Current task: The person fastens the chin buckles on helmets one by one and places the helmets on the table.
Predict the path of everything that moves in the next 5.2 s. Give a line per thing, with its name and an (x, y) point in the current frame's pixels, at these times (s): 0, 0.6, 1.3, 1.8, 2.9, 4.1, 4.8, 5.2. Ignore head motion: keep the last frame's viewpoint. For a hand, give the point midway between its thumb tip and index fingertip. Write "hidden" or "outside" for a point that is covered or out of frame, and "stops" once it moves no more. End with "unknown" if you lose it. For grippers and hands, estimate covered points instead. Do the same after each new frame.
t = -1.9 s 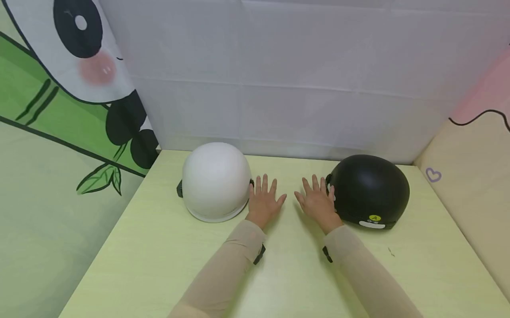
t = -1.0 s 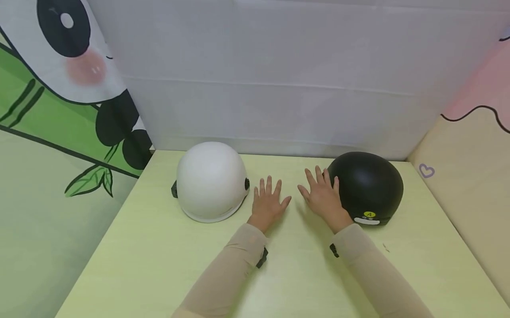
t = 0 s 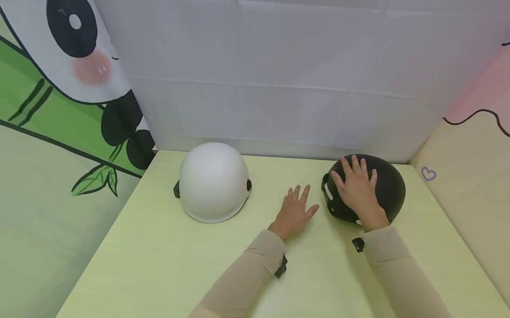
black helmet: (365, 190) (365, 190) (365, 190) (365, 190) (362, 191) (353, 191) (346, 195) (342, 197)
left hand: (306, 194) (316, 196) (325, 194) (331, 192) (340, 185) (333, 185) unknown
right hand: (329, 164) (342, 164) (356, 168) (364, 169) (365, 172) (355, 172) (348, 175) (343, 177)

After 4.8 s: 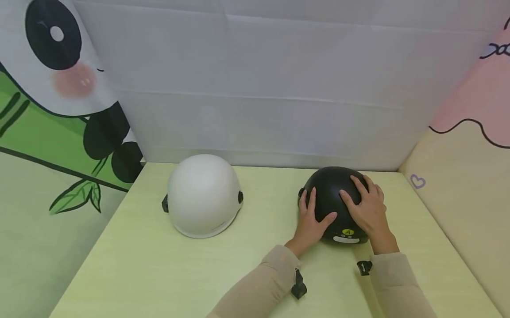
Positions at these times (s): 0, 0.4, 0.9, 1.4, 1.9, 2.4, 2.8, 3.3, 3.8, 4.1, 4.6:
black helmet: (337, 205) (333, 207) (326, 209) (319, 206) (312, 214) (307, 208) (306, 208) (305, 208) (306, 208) (307, 209) (308, 205)
right hand: (339, 184) (333, 186) (326, 188) (316, 188) (309, 194) (303, 190) unknown

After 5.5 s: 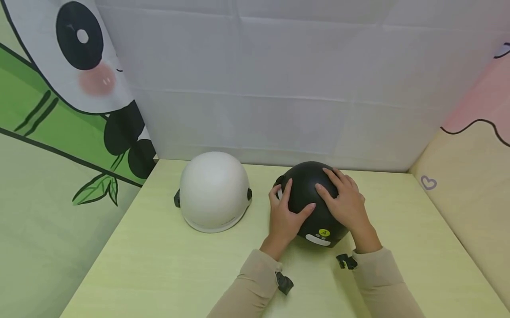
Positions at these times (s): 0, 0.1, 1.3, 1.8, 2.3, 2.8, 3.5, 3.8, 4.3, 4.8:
black helmet: (314, 203) (314, 203) (321, 198) (321, 198) (321, 198) (325, 198) (330, 199) stops
left hand: (295, 190) (295, 190) (312, 188) (314, 189) (308, 190) (299, 187) (297, 190) (299, 191) stops
right hand: (313, 177) (314, 177) (336, 179) (338, 180) (338, 183) (343, 187) (349, 186) (332, 171) (325, 174) (329, 175)

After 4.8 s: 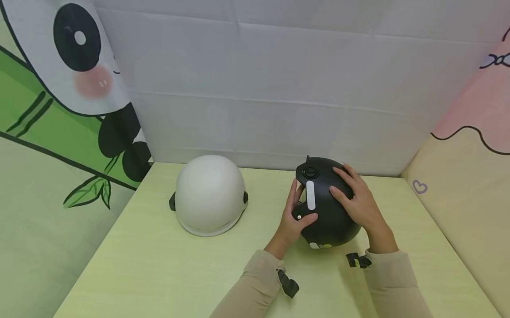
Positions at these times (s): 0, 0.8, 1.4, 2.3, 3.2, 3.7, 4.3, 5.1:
black helmet: (328, 202) (326, 201) (326, 201) (320, 201) stops
left hand: (297, 194) (307, 199) (311, 204) (316, 205) (313, 201) (307, 197) (309, 199) (301, 200)
right hand: (324, 178) (330, 183) (332, 184) (337, 187) (335, 184) (325, 172) unknown

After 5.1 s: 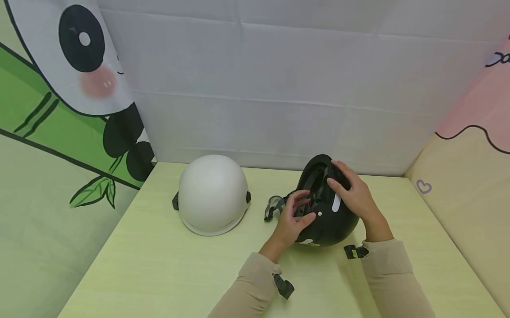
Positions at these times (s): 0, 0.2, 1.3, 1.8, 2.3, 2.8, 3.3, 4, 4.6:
left hand: (304, 200) (296, 200) (280, 204) (287, 204) stops
right hand: (322, 171) (324, 171) (335, 172) unknown

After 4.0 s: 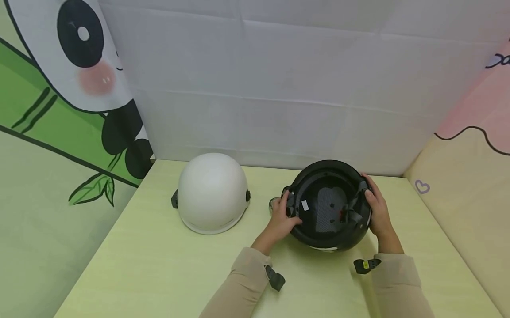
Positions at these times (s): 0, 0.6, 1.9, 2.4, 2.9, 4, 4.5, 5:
left hand: (287, 203) (286, 203) (286, 200) (288, 203) (293, 203) (299, 201) stops
right hand: (356, 181) (358, 183) (351, 186) (348, 192) (350, 194) (347, 202) (345, 207) (346, 209)

